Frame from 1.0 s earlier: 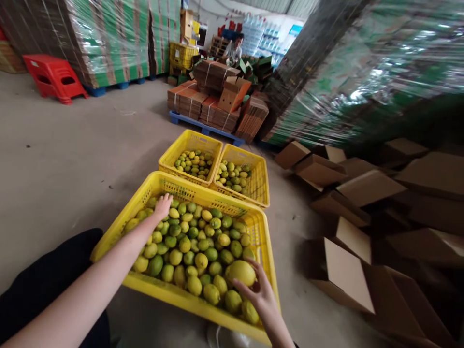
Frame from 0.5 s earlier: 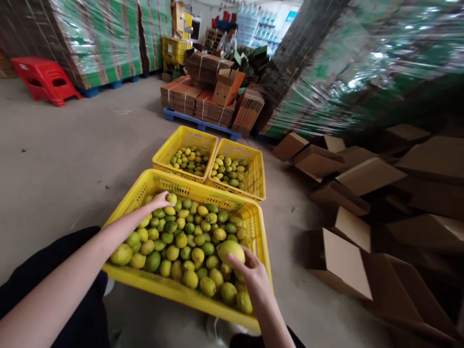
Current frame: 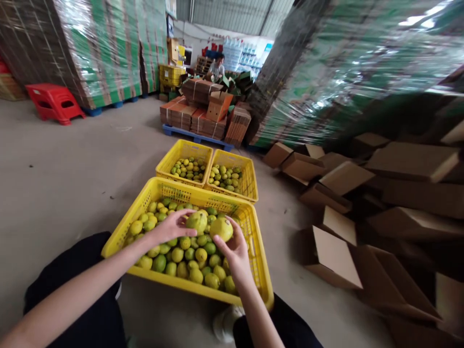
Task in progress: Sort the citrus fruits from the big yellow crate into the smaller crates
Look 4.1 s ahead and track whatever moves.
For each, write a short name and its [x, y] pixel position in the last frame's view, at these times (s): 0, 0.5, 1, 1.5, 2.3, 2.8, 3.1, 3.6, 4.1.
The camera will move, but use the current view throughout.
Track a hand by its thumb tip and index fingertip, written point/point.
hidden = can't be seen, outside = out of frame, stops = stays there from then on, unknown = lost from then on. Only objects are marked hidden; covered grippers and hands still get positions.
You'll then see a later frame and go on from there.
round yellow lemon: [221, 229] [212, 221] [211, 225] [210, 224] [200, 223] [193, 218] [187, 214] [180, 219] [180, 220]
yellow-green lemon: [196, 222] [195, 215] [191, 219] [191, 216] [183, 222] [195, 230] [216, 221] [210, 226] [204, 231]
left hand: [197, 232]/[198, 213] [198, 227]/[197, 208] [195, 219]/[198, 207] [191, 220]/[190, 205] [184, 211]/[190, 212] unknown
right hand: [214, 233]/[223, 217] [203, 227]/[214, 212] [206, 225]/[210, 210] [208, 221]/[211, 213] [210, 214]/[202, 211] [185, 230]/[195, 218] [204, 224]/[215, 210] [213, 215]/[209, 208] [214, 214]/[210, 216]

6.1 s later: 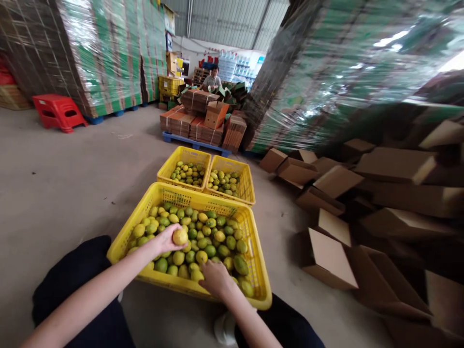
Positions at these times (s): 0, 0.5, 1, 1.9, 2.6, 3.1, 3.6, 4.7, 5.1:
small yellow lemon with a green patch: hidden hidden hidden hidden hidden [204, 249] [209, 247] [221, 238] [209, 231]
right hand: [201, 283]/[201, 272] [202, 292]/[203, 273] [201, 293]/[201, 275] [196, 286]/[196, 270] [188, 268]/[190, 251] [203, 236]/[203, 240] [208, 233]/[207, 236] [225, 231]/[222, 231] [216, 233]/[213, 223]

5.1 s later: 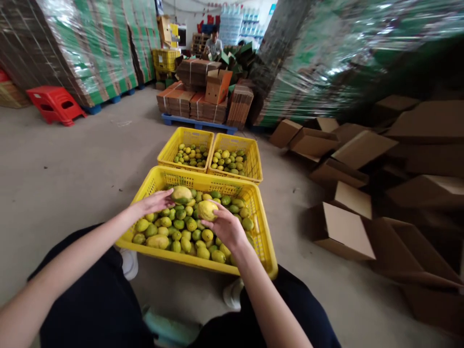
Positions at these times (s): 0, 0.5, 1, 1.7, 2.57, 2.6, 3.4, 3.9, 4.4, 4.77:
small yellow lemon with a green patch: [207, 210] [209, 206] [212, 199] [208, 201] [208, 206] [208, 207] [208, 210] [211, 207] [209, 212] [212, 208]
large green-yellow lemon: [181, 194] [189, 204] [191, 198] [191, 195] [185, 196] [184, 197] [177, 196] [184, 200] stops
left hand: [175, 193]/[176, 198] [192, 215]/[196, 196] [200, 210]/[195, 190] [200, 202]/[195, 190] [181, 185]/[189, 188] [181, 185]/[188, 188] [174, 184]/[180, 186] [183, 186]/[187, 184] [185, 190]/[186, 190] [186, 190]/[188, 188]
right hand: [214, 212]/[211, 201] [203, 213]/[212, 195] [205, 209]/[214, 193] [205, 202]/[212, 195] [209, 196]/[208, 198] [208, 195]/[208, 198] [211, 196]/[211, 199] [217, 192]/[212, 192] [212, 195]/[212, 201] [217, 194]/[214, 195]

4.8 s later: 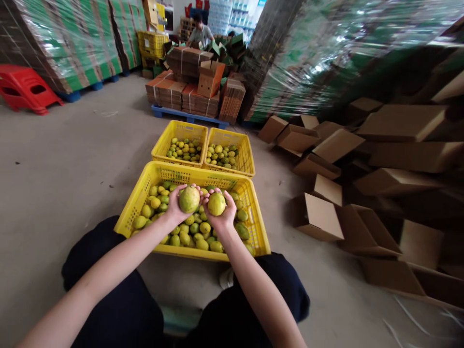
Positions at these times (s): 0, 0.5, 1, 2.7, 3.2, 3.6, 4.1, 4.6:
large green-yellow lemon: [189, 199] [188, 194] [159, 182] hidden hidden hidden hidden hidden
big elongated bumpy lemon: [161, 238] [161, 238] [161, 238] [161, 238] [161, 238] [169, 232] [181, 219] [246, 197]
left hand: [189, 186]/[192, 185] [184, 183]/[189, 178] [156, 172]/[160, 168] [187, 226]/[182, 227] [171, 242]/[167, 234] [169, 218]/[163, 218] [185, 212]/[179, 212] [217, 198]/[222, 210]

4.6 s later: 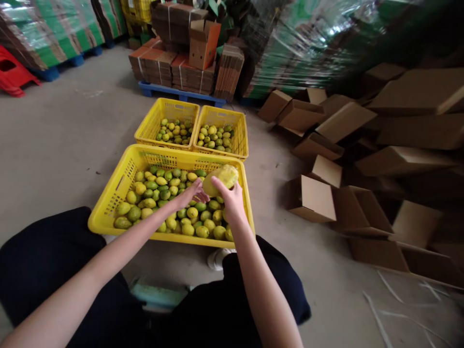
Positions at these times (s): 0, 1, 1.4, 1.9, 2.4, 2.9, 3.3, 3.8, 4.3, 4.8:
big elongated bumpy lemon: [220, 180] [230, 190] [233, 185] [210, 183] [196, 178] [197, 178] [201, 178] [203, 177] [202, 173] [194, 186]
smooth bright yellow lemon: hidden [194, 213] [194, 206] [184, 175] [170, 172] [166, 163] [176, 170] [178, 171] [176, 167] [174, 174]
left hand: [199, 182]/[207, 194] [193, 219]/[196, 212] [197, 212]/[195, 206] [186, 187]/[186, 166] [174, 185]/[175, 161] [172, 177]/[165, 153] [179, 181]/[176, 165] [179, 185]/[180, 161] [173, 173]/[173, 161] [173, 160]/[180, 169]
right hand: [213, 176]/[216, 174] [234, 179]/[227, 180] [240, 177]/[231, 179] [199, 186]/[212, 177] [189, 184]/[199, 165] [185, 185]/[204, 167] [188, 185]/[208, 166] [191, 183]/[210, 164] [189, 183]/[211, 168] [200, 167]/[189, 174]

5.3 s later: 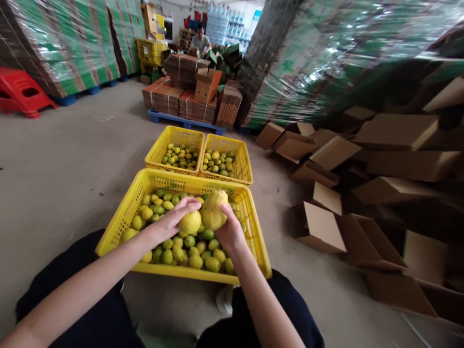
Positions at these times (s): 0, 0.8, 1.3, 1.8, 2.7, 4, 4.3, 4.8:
big elongated bumpy lemon: [215, 209] [215, 215] [217, 220] [217, 224] [214, 213] [211, 218] [208, 213] [215, 219]
smooth bright yellow lemon: [190, 220] [179, 203] [182, 202] [180, 206] [188, 202] [190, 210] [188, 203] [180, 206]
left hand: [198, 200]/[198, 202] [173, 192]/[183, 194] [179, 188]/[191, 193] [183, 188]/[194, 197] [185, 193]/[198, 202] [203, 214]/[192, 197] [189, 192]/[193, 192] [181, 193]/[193, 200]
right hand: [220, 203]/[218, 201] [222, 200]/[209, 206] [223, 202]/[214, 203] [224, 203]/[209, 209] [218, 204]/[214, 203] [213, 209]/[207, 205] [218, 199]/[207, 199] [225, 203]/[207, 205]

